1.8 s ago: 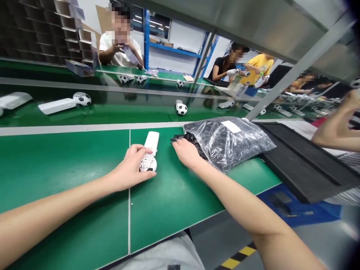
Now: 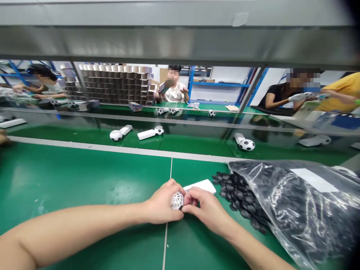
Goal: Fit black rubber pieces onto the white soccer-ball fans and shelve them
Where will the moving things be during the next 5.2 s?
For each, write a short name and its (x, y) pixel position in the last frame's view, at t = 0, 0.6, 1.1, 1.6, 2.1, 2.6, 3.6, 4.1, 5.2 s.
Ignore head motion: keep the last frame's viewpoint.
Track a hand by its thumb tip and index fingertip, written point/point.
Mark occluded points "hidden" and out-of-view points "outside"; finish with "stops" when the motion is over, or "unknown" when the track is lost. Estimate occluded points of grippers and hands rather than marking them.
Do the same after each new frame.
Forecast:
white soccer-ball fan: (188, 195) (196, 192) (196, 189) (198, 192) (199, 197) (200, 195) (196, 187) (195, 185) (193, 190)
left hand: (181, 215)/(185, 199) (180, 212)/(185, 197) (180, 212)/(185, 196) (177, 214)/(186, 189) (173, 214)/(189, 192) (181, 218)/(188, 192) (179, 210)/(186, 196) (179, 209)/(185, 196) (177, 223)/(185, 183)
right hand: (185, 208)/(186, 207) (181, 209)/(186, 208) (182, 209)/(184, 205) (183, 211)/(181, 213) (185, 209)/(180, 211) (182, 208)/(181, 210) (179, 206)/(184, 199) (181, 204)/(185, 199) (185, 209)/(185, 211)

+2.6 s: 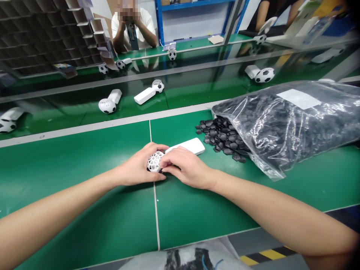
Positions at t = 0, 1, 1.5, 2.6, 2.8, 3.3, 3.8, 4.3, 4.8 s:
white soccer-ball fan: (170, 155) (165, 144) (164, 140) (162, 151) (160, 151) (157, 152) (153, 150) (158, 150) (175, 148)
left hand: (165, 176)/(170, 150) (162, 170)/(167, 155) (163, 169)/(167, 156) (162, 181)/(165, 144) (162, 181)/(166, 144) (163, 178)/(166, 144) (165, 177)/(166, 145) (160, 169)/(165, 152) (155, 164)/(160, 150)
right hand: (163, 168)/(163, 170) (161, 167)/(165, 159) (162, 165)/(166, 159) (166, 169)/(167, 171) (169, 167)/(168, 170) (170, 169)/(167, 173) (164, 169)/(163, 169) (161, 166)/(168, 165) (161, 167)/(166, 158)

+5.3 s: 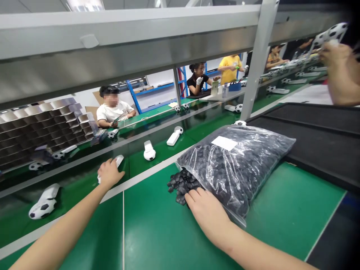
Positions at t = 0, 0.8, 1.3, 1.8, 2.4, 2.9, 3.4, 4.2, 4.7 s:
white soccer-ball fan: (112, 167) (174, 159) stops
white soccer-ball fan: (149, 151) (145, 226) (155, 221) (161, 223) (162, 224) (144, 222) (149, 216) (155, 215) (154, 213)
black rubber piece: hidden (178, 214) (174, 218) (169, 238) (166, 237) hidden hidden hidden hidden
left hand: (127, 168)/(120, 157) (148, 268)/(162, 221) (172, 243)/(161, 210) (179, 245)/(164, 199) (174, 238)/(170, 207) (146, 232)/(160, 206) (145, 225)/(162, 209) (172, 246)/(165, 205) (176, 240)/(166, 204)
right hand: (194, 201)/(188, 201) (180, 214)/(178, 213) (179, 218)/(175, 217) (172, 237)/(173, 237) (170, 240)/(166, 209) (185, 197)/(185, 197) (184, 205)/(182, 200) (180, 213)/(172, 210) (177, 225)/(174, 227)

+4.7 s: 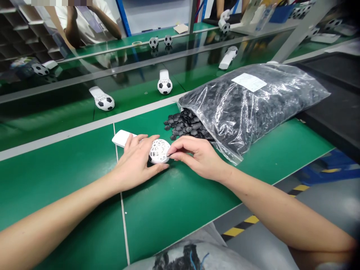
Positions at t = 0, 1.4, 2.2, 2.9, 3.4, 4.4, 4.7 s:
black rubber piece: (168, 156) (157, 166) hidden hidden hidden hidden hidden
black rubber piece: hidden hidden (185, 142) (168, 147) (169, 151) (152, 173) (152, 173)
left hand: (168, 165)/(160, 139) (160, 169)/(159, 143) (154, 173)/(158, 148) (153, 176)/(160, 151) (150, 180)/(161, 155) (155, 178)/(161, 151) (154, 177)/(161, 150)
right hand: (173, 154)/(170, 156) (177, 135)/(179, 131) (184, 145)/(185, 140) (172, 150)/(167, 148) (172, 150)/(169, 147) (153, 174)/(151, 163) (153, 176)/(155, 161)

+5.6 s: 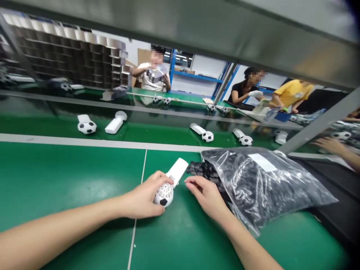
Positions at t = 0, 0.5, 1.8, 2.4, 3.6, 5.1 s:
white soccer-ball fan: (170, 184) (173, 187) (175, 154) (212, 147) stops
white soccer-ball fan: (116, 122) (116, 122) (116, 122) (144, 124) (163, 198) (168, 192)
black rubber piece: (186, 184) (177, 193) hidden hidden hidden hidden
left hand: (159, 208)/(175, 185) (167, 208)/(171, 186) (165, 164)/(167, 153) (148, 124)/(145, 122) (179, 205)/(177, 174) (169, 222)/(171, 179)
right hand: (188, 185)/(184, 183) (179, 196)/(178, 192) (189, 182)/(191, 177) (204, 185)/(196, 182) (177, 198)/(180, 197) (198, 197)/(197, 195)

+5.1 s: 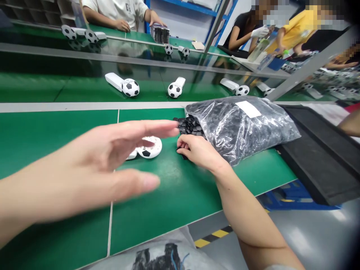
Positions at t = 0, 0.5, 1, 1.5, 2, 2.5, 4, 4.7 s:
white soccer-ball fan: (138, 150) (138, 150) (138, 150) (134, 142) (134, 141) (134, 141) (134, 141) (144, 139)
black rubber piece: hidden hidden hidden (168, 143) (163, 147) (158, 152) hidden hidden
black rubber piece: hidden hidden hidden hidden hidden hidden (165, 146) (159, 152)
right hand: (180, 151)/(179, 150) (179, 150)/(178, 149) (177, 143)/(172, 142) (173, 146)/(171, 148) (167, 145)/(163, 146) (161, 152)/(161, 153) (165, 147)/(163, 146) (160, 152)/(157, 153)

